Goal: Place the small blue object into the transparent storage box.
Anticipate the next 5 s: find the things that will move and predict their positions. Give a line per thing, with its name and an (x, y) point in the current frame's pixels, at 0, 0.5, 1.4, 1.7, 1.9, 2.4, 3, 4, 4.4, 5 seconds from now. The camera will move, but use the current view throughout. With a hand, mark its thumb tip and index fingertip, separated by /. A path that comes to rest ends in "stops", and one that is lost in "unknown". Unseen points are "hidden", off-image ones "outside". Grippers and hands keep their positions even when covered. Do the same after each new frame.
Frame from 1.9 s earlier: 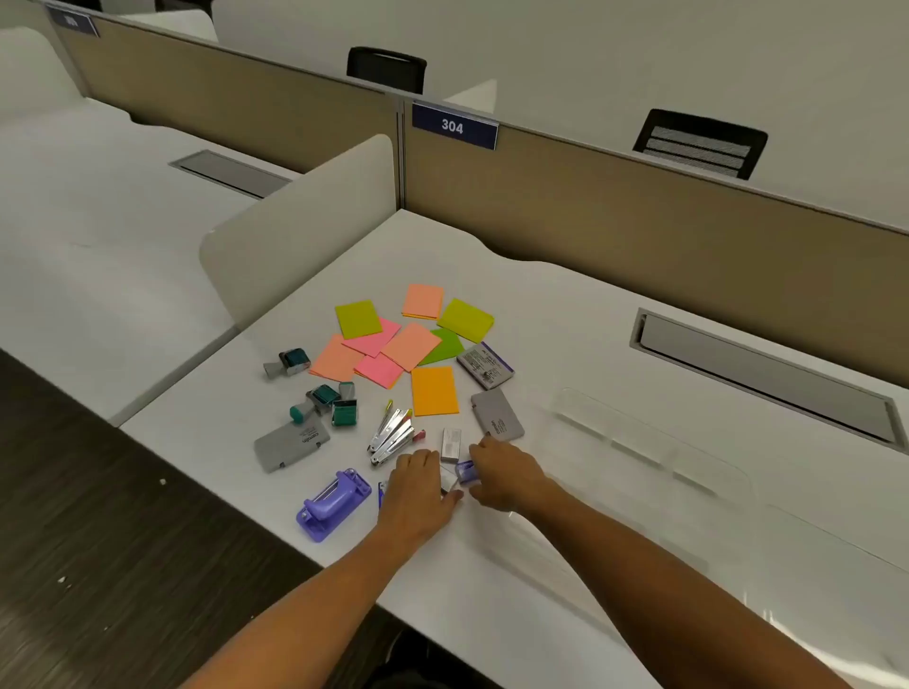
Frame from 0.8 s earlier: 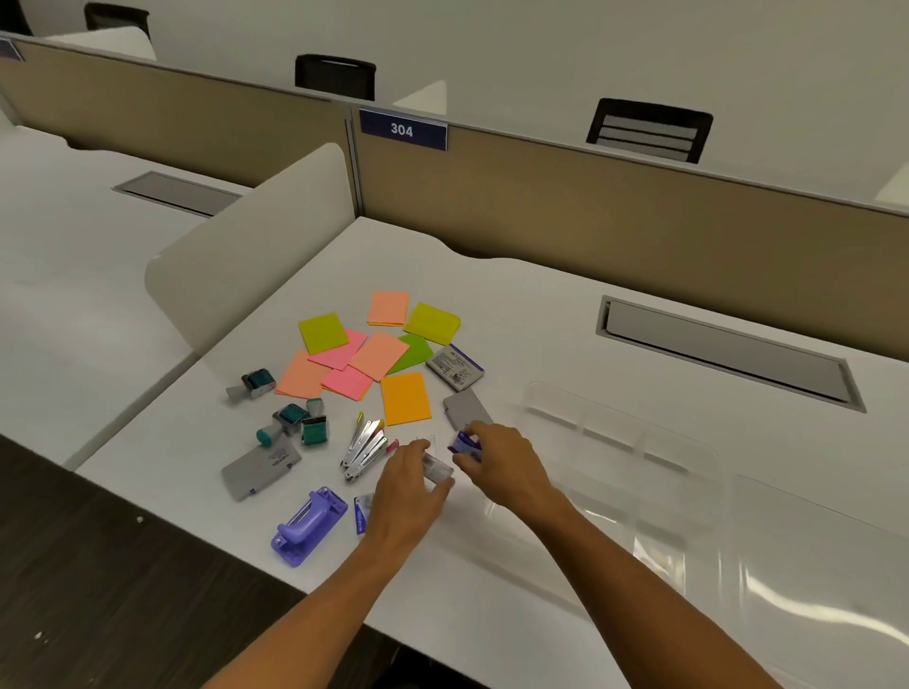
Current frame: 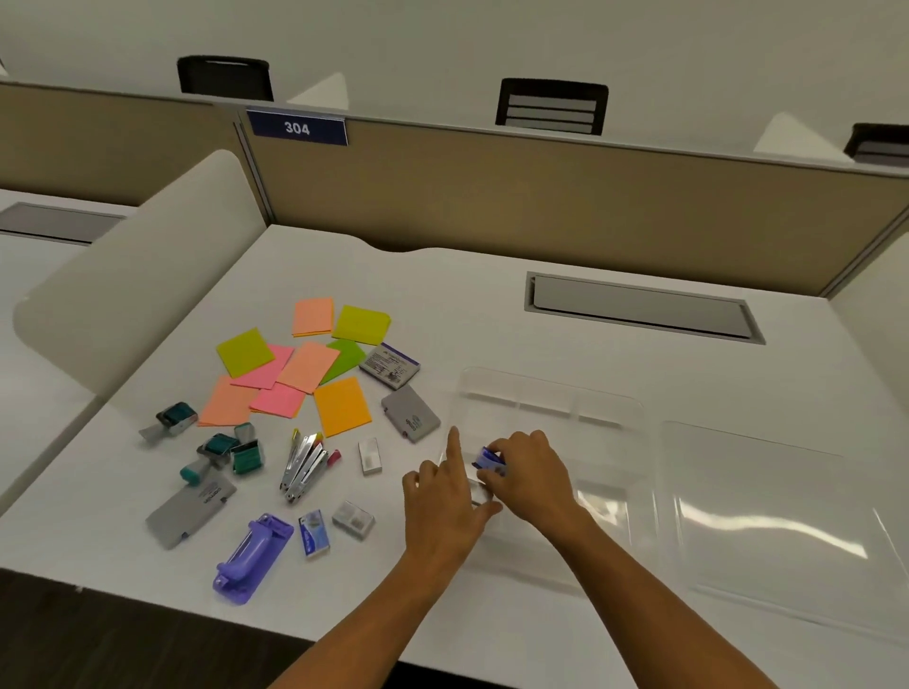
small blue eraser: (489, 460) (470, 465) stops
small white eraser: (369, 455) (369, 455) (369, 455) (369, 455) (365, 463) (353, 484) (392, 446) (480, 459) stops
small white eraser: (354, 520) (354, 520) (354, 520) (354, 520) (354, 520) (355, 513) (377, 491) (475, 490) (470, 487) (467, 491)
left hand: (506, 491)/(450, 427) (488, 487)/(455, 447) (391, 505)/(357, 475) (384, 514)/(348, 483) (378, 523)/(354, 495) (373, 534)/(354, 509) (401, 501)/(367, 462) (492, 495)/(461, 442) (489, 489)/(459, 442) (428, 500)/(401, 465)
right hand: (475, 462)/(490, 447) (459, 465)/(483, 471) (376, 465)/(373, 425) (363, 481)/(362, 438) (373, 488)/(359, 437) (357, 489)/(365, 471) (390, 457)/(396, 433) (468, 466)/(486, 450) (470, 470)/(487, 455) (426, 468)/(431, 437)

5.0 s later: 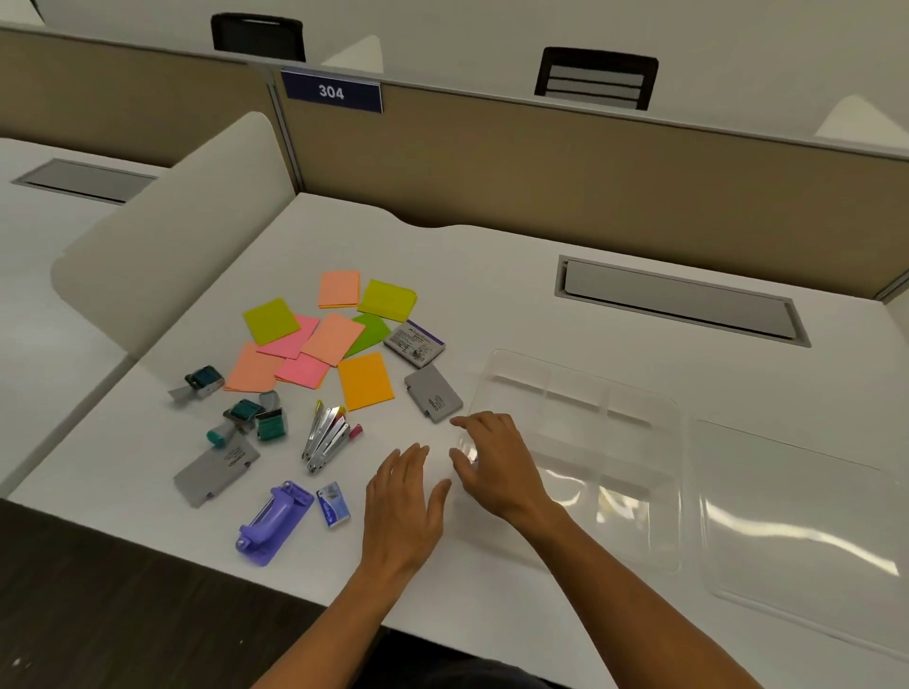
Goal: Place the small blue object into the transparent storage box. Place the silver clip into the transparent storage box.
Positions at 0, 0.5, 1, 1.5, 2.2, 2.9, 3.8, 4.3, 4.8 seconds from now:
small blue and white eraser: (332, 504) (332, 504) (332, 504) (340, 501) (475, 449) (484, 460) (498, 460) stops
silver stapler with pink tip: (337, 448) (337, 448) (337, 448) (337, 448) (337, 448) (337, 448) (337, 448) (347, 455) (357, 462)
left hand: (448, 482)/(423, 445) (423, 541)/(393, 493) (390, 583)/(372, 539) (377, 583)/(336, 544) (422, 531)/(383, 485) (423, 528)/(386, 482) (320, 486)/(314, 462) (312, 443)/(318, 417) (333, 446)/(319, 436)
right hand: (448, 449)/(454, 419) (363, 487)/(360, 449) (337, 516)/(331, 478) (330, 519)/(332, 485) (462, 468)/(477, 428) (465, 470)/(469, 430) (359, 490)/(353, 444) (347, 489)/(318, 438) (361, 488)/(351, 465)

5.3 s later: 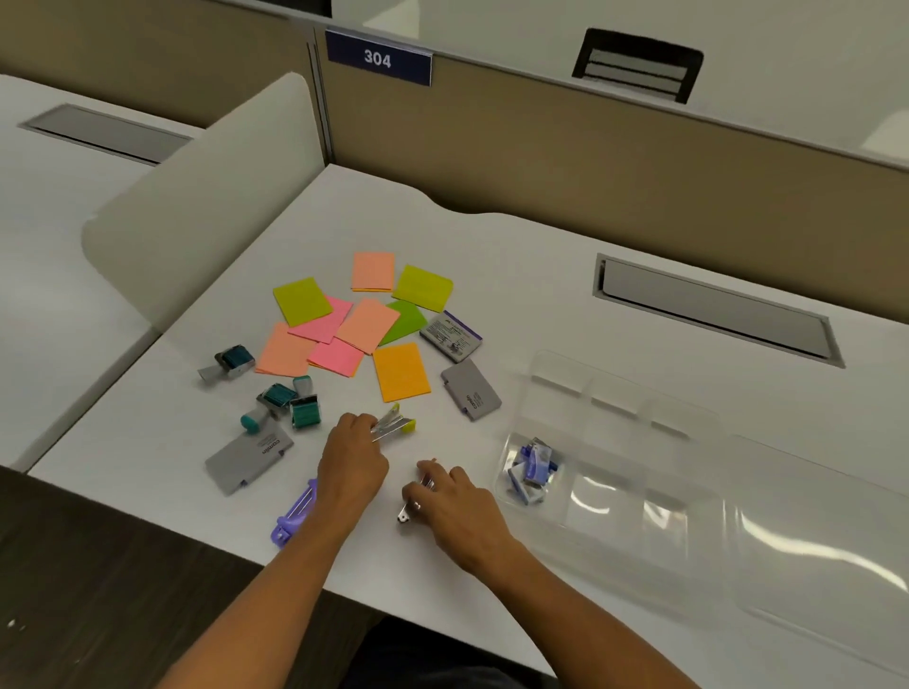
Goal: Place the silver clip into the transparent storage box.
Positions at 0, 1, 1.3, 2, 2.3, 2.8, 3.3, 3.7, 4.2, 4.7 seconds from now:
silver stapler with pink tip: (415, 501) (646, 480) (654, 498) (636, 511) (613, 508) (585, 502) hidden hidden hidden hidden
silver staplers with yellow tips: (389, 425) (577, 456) (614, 486) (602, 502) (595, 507) stops
left hand: (369, 446)/(373, 426) (559, 450)/(571, 421) (599, 461)/(616, 451) (579, 461)/(614, 444) (583, 447)/(589, 430) (561, 444)/(562, 432) (544, 445)/(542, 431) (480, 438)/(479, 421) (345, 440)/(341, 418) (275, 428)/(252, 391)
right hand: (422, 512)/(412, 493) (646, 455)/(647, 449) (650, 469)/(655, 462) (625, 481)/(638, 492) (601, 477)/(621, 496) (580, 483)/(588, 473) (573, 451)/(586, 429) (495, 441)/(502, 410) (384, 444)/(382, 404) (301, 441)/(298, 379)

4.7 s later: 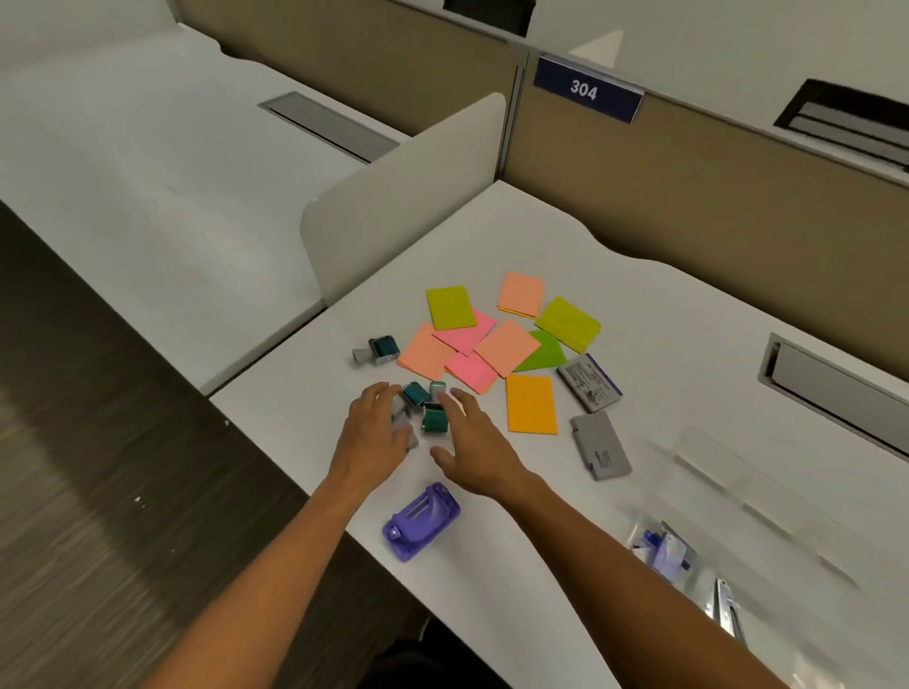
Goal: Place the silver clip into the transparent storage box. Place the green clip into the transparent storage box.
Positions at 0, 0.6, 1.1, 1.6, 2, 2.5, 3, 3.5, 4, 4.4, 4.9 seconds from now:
green and gray clip-like stamp: (411, 398) (413, 398) (425, 390) (553, 455) (709, 549) (831, 672) outside outside stops
green and gray clip-like stamp: (435, 412) (444, 415) (480, 434) (620, 509) (776, 602) (887, 688) (900, 686) (892, 685) (846, 659) (841, 656) (830, 650)
left hand: (407, 426)/(397, 385) (421, 417)/(403, 382) (432, 406)/(419, 378) (568, 473)/(551, 439) (724, 580)/(709, 530) (822, 684)/(846, 656) (796, 682)/outside (796, 670)/outside (772, 638)/(788, 630) (736, 608)/(755, 598) (721, 610)/(734, 594)
right hand: (430, 447)/(441, 386) (440, 440)/(447, 413) (463, 445)/(479, 414) (590, 513)/(623, 465) (737, 595)/(774, 552) (857, 687)/(890, 657) (877, 679)/outside (861, 675)/outside (809, 671)/(847, 646) (831, 678)/(850, 652) (803, 683)/(822, 643)

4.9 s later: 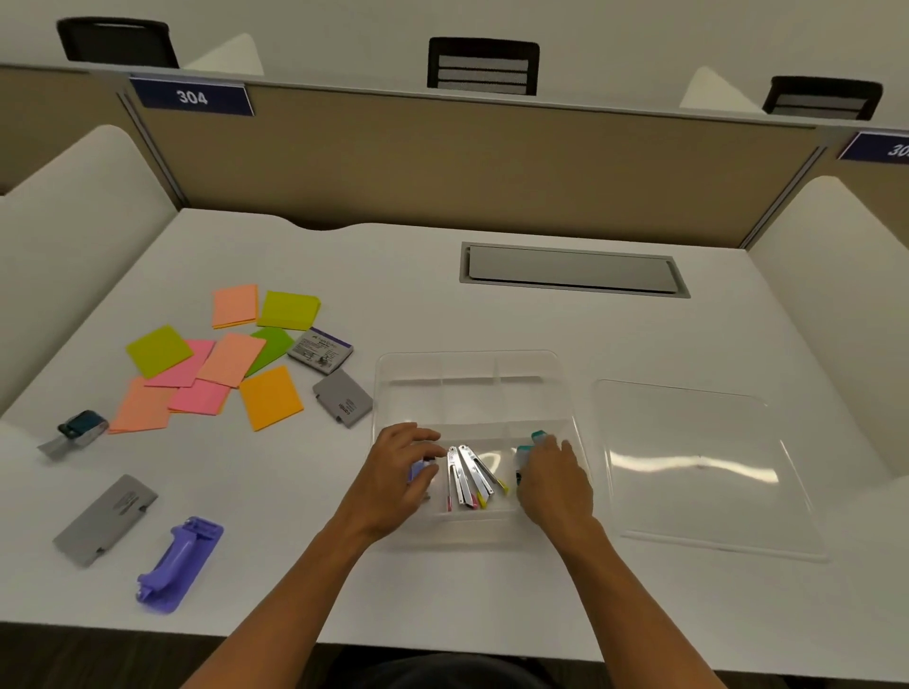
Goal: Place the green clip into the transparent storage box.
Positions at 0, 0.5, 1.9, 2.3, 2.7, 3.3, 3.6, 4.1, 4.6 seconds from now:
green and gray clip-like stamp: (77, 430) (77, 430) (77, 430) (89, 422) (93, 430) (172, 418) (257, 428) (385, 433) (523, 438)
left hand: (437, 464)/(444, 447) (395, 453)/(398, 429) (109, 470)/(61, 444) (116, 438)/(66, 416) (99, 450)/(78, 428) (185, 438)/(162, 404) (263, 448)/(248, 408) (380, 450)/(377, 403) (420, 454)/(406, 412)
right hand: (531, 477)/(536, 442) (437, 447)/(444, 405) (227, 523)/(255, 461) (227, 520)/(255, 461) (237, 522)/(260, 461) (246, 469)/(265, 416) (294, 448)/(286, 398) (388, 453)/(390, 409) (527, 458)/(534, 422)

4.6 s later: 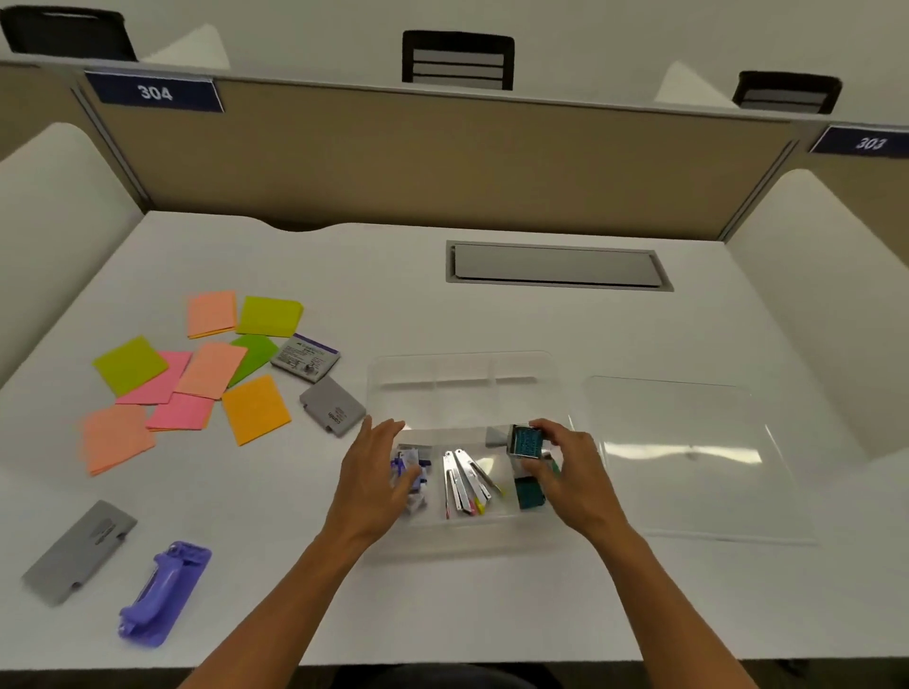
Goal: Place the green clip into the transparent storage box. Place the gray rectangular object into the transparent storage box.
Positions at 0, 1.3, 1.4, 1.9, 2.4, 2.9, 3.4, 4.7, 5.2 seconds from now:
green and gray clip-like stamp: (521, 440) hidden hidden (536, 475) (536, 475) hidden hidden hidden hidden
gray rectangular ink pad: (80, 553) (80, 553) (80, 553) (80, 553) (80, 553) (105, 533) (119, 523) (392, 390) (411, 398)
gray rectangular ink pad: (332, 406) (332, 406) (332, 406) (332, 406) (332, 406) (318, 395) (316, 423) (442, 369) (465, 385)
left hand: (416, 463)/(399, 419) (412, 461)/(394, 418) (395, 460)/(376, 420) (280, 492)/(256, 460) (132, 536)/(91, 512) (115, 569)/(70, 524) (115, 540)/(100, 515) (384, 398)/(372, 359) (402, 405)/(398, 369)
right hand: (525, 461)/(531, 424) (481, 458)/(475, 429) (449, 457)/(443, 428) (309, 489)/(293, 457) (286, 464)/(278, 428) (316, 439)/(317, 403) (303, 460)/(334, 386) (416, 389)/(453, 343) (440, 405)/(481, 356)

